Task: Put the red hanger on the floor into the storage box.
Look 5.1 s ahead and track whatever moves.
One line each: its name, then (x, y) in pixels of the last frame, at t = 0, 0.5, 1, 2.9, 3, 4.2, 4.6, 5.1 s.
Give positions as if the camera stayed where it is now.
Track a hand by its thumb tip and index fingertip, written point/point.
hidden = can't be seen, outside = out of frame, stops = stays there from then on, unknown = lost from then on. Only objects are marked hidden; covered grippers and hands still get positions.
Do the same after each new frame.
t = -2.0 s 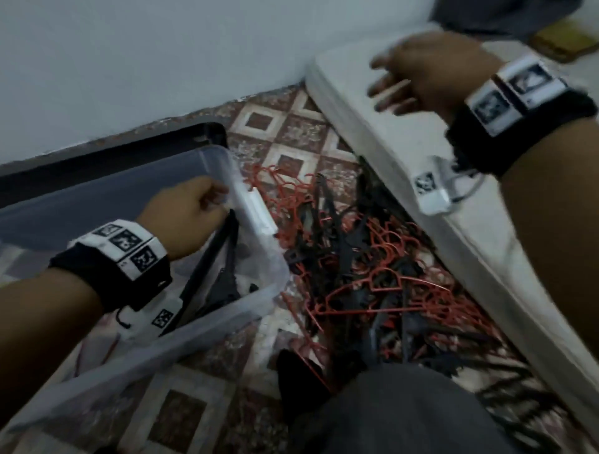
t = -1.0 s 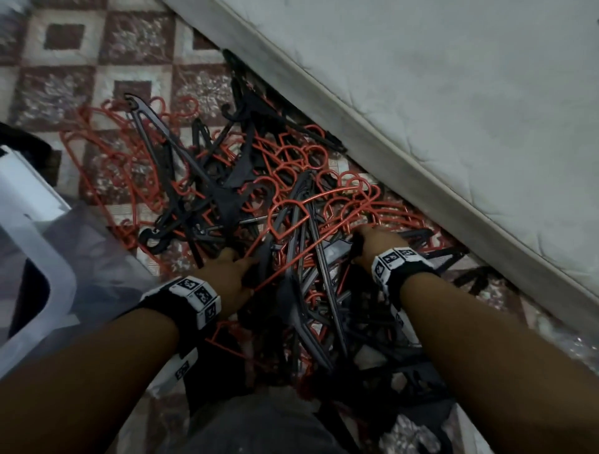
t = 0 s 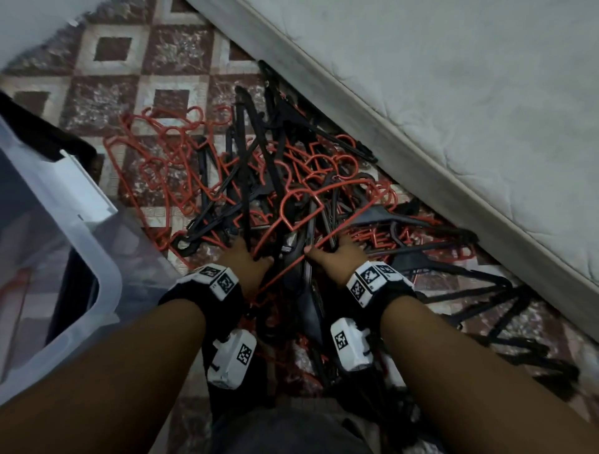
bunch of red and black hangers: (295, 229) (296, 198) (267, 104) outside outside hidden hidden outside
black plastic hanger: hidden hidden (437, 43) hidden hidden hidden hidden outside
left hand: (271, 256)/(252, 243) (295, 237)/(295, 225) (265, 152)/(260, 130) unknown
right hand: (304, 247)/(331, 240) (299, 223)/(310, 209) (272, 143)/(296, 137) unknown

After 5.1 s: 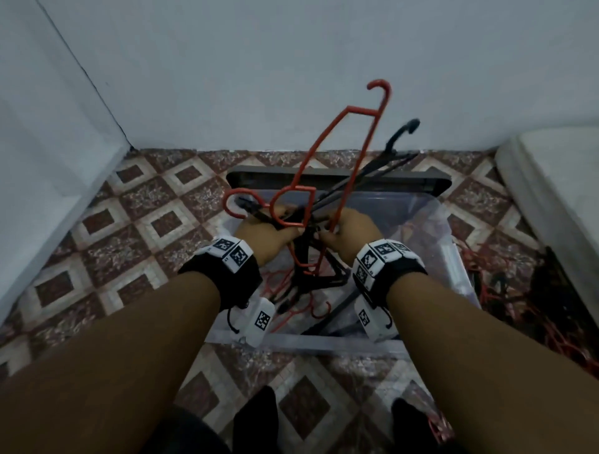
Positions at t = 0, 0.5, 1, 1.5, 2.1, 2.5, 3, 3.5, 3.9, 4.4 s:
bunch of red and black hangers: (309, 220) (299, 268) (294, 271) (307, 273) (307, 273) (307, 273) (307, 273) (307, 273) (307, 273) hidden
black plastic hanger: (374, 167) (358, 200) (321, 198) (322, 234) (339, 231) (366, 186) (353, 247) (392, 222) (382, 228) (405, 219)
black plastic hanger: hidden hidden hidden hidden hidden hidden hidden (312, 261) (311, 261) (308, 242)
left hand: (303, 226)/(305, 226) (275, 278)/(265, 273) (242, 284)/(229, 293) (255, 238)/(249, 245) (291, 227)/(289, 221) (328, 180)/(329, 180) (346, 187)/(345, 185) (249, 268)/(246, 264) (270, 270)/(264, 264) (295, 173)/(291, 182)
right hand: (319, 233)/(314, 225) (328, 253)/(328, 252) (346, 256)/(343, 245) (359, 227)/(360, 223) (388, 201)/(386, 200) (388, 189)/(385, 178) (375, 193)/(371, 191) (400, 178)/(391, 169) (407, 178)/(398, 169) (434, 178)/(423, 168)

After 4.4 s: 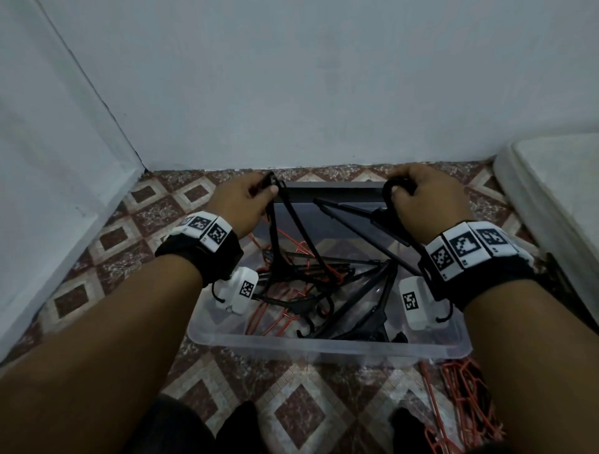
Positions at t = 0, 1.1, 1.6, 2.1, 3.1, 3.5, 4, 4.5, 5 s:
black plastic hanger: (379, 225) (368, 244) (375, 265) (398, 227) (352, 245) (365, 249) (365, 246) (376, 240) (380, 239)
black plastic hanger: (290, 248) (321, 244) (343, 267) (301, 193) (344, 262) hidden hidden hidden hidden
black plastic hanger: hidden hidden hidden hidden hidden hidden (308, 271) (293, 252) (296, 235)
left hand: (274, 185)/(272, 193) (226, 179)/(232, 196) (358, 199)/(347, 214) (287, 175)/(287, 161) (300, 202)/(293, 210) (244, 282)/(237, 279) (239, 271)/(240, 273) (273, 210)/(272, 208) (292, 171)/(296, 167)
right hand: (397, 185)/(388, 177) (341, 226)/(353, 230) (341, 220)/(348, 228) (411, 191)/(397, 192) (350, 213)/(342, 193) (364, 204)/(358, 201) (367, 203)/(360, 203) (385, 199)/(378, 199) (388, 197)/(380, 194)

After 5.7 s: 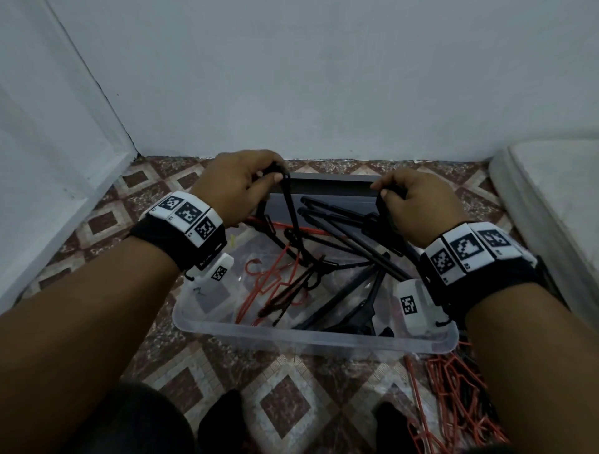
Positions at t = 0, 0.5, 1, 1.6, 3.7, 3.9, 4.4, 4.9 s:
black plastic hanger: (373, 232) (374, 223) (378, 232) (375, 230) (381, 232) (382, 234) (386, 234) (378, 235)
black plastic hanger: (285, 229) (295, 240) (305, 271) (301, 271) (304, 276) (308, 275) (311, 276) (304, 276)
left hand: (277, 172)/(286, 168) (292, 192)/(300, 190) (280, 290)/(260, 284) (247, 276)/(247, 270) (270, 275)/(268, 278) (287, 270)/(282, 272) (281, 280)/(280, 284) (280, 291)/(280, 286)

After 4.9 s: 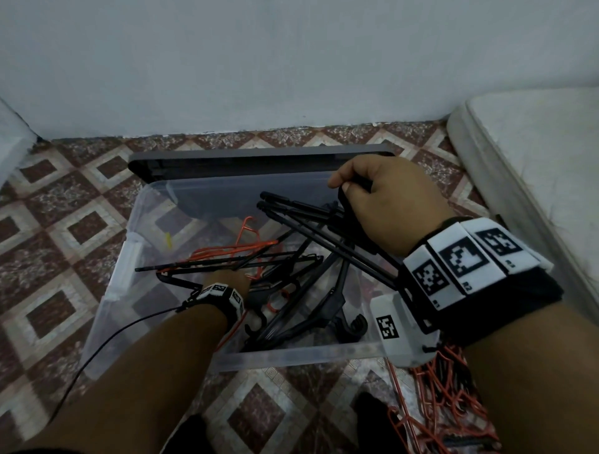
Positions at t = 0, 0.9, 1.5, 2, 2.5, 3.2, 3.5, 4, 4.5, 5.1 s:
black plastic hanger: (342, 229) (397, 199) (357, 230) (342, 250) (351, 249) (332, 271) (353, 250) (353, 237) (387, 218) (404, 217)
black plastic hanger: (262, 271) (274, 251) (295, 239) (279, 265) (292, 318) hidden hidden hidden hidden hidden
black plastic hanger: hidden (248, 302) (248, 302) (248, 302) (248, 302) (248, 302) (248, 302) (246, 288) (233, 286) (251, 160)
left hand: (235, 294)/(235, 288) (207, 226)/(209, 227) (214, 223)/(206, 230) (280, 199)/(283, 187) (296, 229)/(292, 225) (195, 281)/(183, 288) (215, 283)/(218, 268) (216, 289)/(218, 259) (189, 240)/(190, 239) (175, 195)/(164, 216)
right hand: (350, 177)/(332, 185) (413, 131)/(396, 134) (339, 179)/(341, 190) (321, 196)/(317, 201) (326, 195)/(320, 192) (327, 221)/(309, 202) (355, 203)/(336, 189) (355, 195)/(338, 183) (419, 164)/(387, 171) (431, 160)/(400, 153)

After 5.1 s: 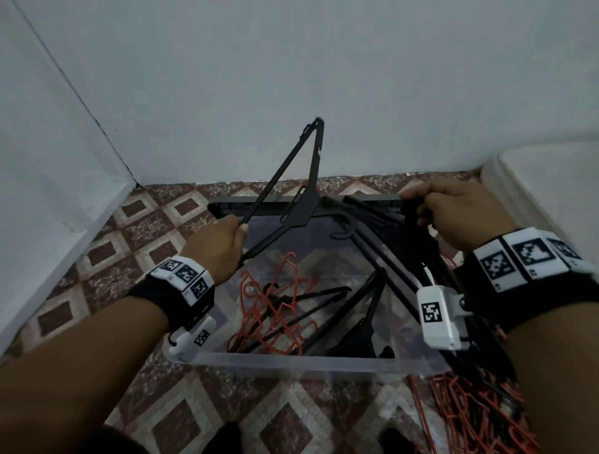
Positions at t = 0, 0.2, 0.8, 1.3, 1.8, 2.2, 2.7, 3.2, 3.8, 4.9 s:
black plastic hanger: (407, 245) (396, 246) (380, 246) (353, 276) (348, 289) (355, 273) (366, 251) (371, 249) (382, 255) (359, 248)
black plastic hanger: (299, 201) (316, 203) (325, 222) (326, 292) hidden hidden hidden hidden hidden hidden
black plastic hanger: (290, 309) (290, 309) (290, 309) (290, 309) (290, 309) (290, 309) (309, 292) (319, 273) (213, 207) (277, 226)
left hand: (245, 224)/(236, 238) (277, 236)/(266, 248) (315, 267)/(299, 277) (300, 267)/(302, 206) (305, 280)/(304, 275) (265, 241)/(258, 225) (312, 287)/(314, 279) (327, 285)/(333, 271) (225, 178)/(236, 181) (224, 188)/(196, 184)
right hand: (427, 205)/(401, 199) (409, 207)/(385, 197) (379, 174)/(373, 194) (337, 244)/(329, 216) (325, 263)/(316, 248) (347, 240)/(347, 232) (367, 218)/(364, 215) (371, 217)/(367, 215) (383, 210)/(376, 210) (350, 206)/(354, 213)

